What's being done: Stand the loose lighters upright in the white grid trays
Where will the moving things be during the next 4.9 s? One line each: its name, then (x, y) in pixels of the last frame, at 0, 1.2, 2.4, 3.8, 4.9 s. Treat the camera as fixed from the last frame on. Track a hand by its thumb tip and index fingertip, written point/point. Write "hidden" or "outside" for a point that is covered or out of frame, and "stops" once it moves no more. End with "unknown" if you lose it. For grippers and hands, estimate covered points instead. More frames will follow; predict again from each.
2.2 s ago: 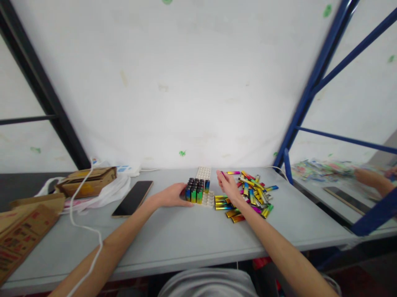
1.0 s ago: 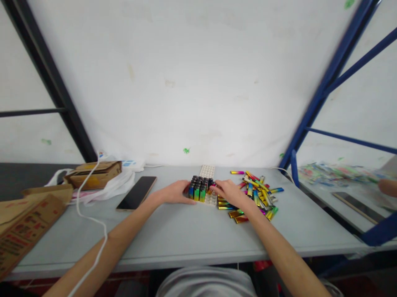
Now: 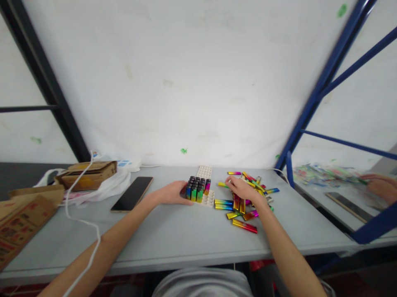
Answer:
green and gold lighter: (225, 185) (225, 181) (206, 192) stops
blue and gold lighter: (224, 202) (224, 202) (224, 202) (222, 177) (212, 192)
right hand: (227, 183)/(226, 184) (218, 178)/(226, 186) (207, 194)/(215, 200) (216, 174)/(218, 182) (210, 185)/(214, 190)

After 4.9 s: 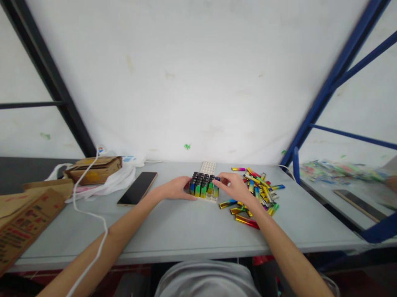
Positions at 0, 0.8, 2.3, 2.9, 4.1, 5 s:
blue and gold lighter: (228, 204) (228, 204) (229, 174) (228, 177) (209, 191) (209, 192)
right hand: (214, 181)/(218, 185) (212, 193)/(219, 195) (223, 177)/(224, 176) (218, 174)/(228, 185) (209, 193)/(215, 198) (249, 183)/(246, 181)

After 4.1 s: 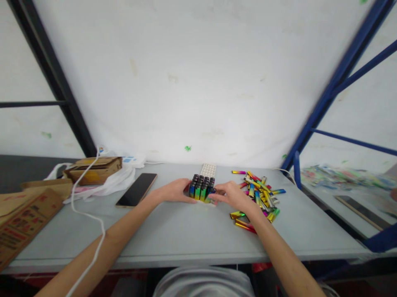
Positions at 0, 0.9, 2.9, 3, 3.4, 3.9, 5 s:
gold lighter: hidden hidden (230, 178) (225, 180) (220, 184) (217, 188) (216, 188)
right hand: (209, 197)/(215, 202) (249, 186)/(247, 185) (228, 170)/(224, 184) (224, 174)/(219, 183) (220, 179)/(222, 180) (216, 189)/(215, 187) (231, 170)/(232, 171)

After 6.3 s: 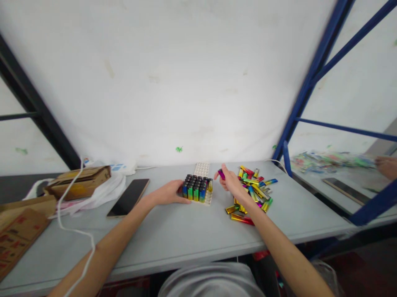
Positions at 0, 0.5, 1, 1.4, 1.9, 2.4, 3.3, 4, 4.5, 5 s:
magenta and gold lighter: (222, 176) (213, 188) (211, 187) stops
green and gold lighter: hidden hidden hidden hidden hidden hidden (245, 177) (232, 173) (227, 171) (225, 179)
right hand: (220, 164)/(216, 179) (208, 183)/(210, 184) (209, 187)/(212, 185) (209, 188)/(212, 188) (224, 179)/(226, 181) (240, 175)/(238, 174) (239, 162)/(239, 172) (228, 171)/(225, 163) (227, 159)/(228, 176) (221, 172)/(228, 182)

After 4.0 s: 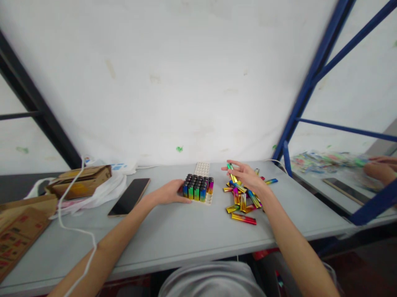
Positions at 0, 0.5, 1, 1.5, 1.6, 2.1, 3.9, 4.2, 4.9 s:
green and gold lighter: (232, 172) (228, 171) (225, 178) (224, 175) (222, 176) (212, 187) (210, 189) (210, 189) hidden
right hand: (228, 171)/(226, 163) (228, 159)/(228, 176) (221, 172)/(228, 182) (221, 165)/(215, 178) (219, 168)/(214, 177) (210, 184)/(211, 183) unknown

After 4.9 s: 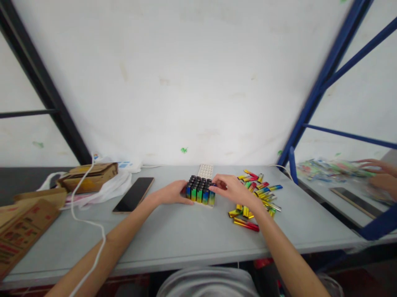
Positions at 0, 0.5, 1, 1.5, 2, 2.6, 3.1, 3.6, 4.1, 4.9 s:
red and gold lighter: (251, 173) (251, 173) (251, 173) (250, 169) (241, 164) (231, 171) (230, 173) (228, 175) (217, 188) (213, 192)
right hand: (210, 188)/(213, 187) (211, 197)/(217, 198) (231, 186)/(231, 186) (247, 174)/(245, 172) (240, 165)/(239, 164) (226, 168)/(225, 177) unknown

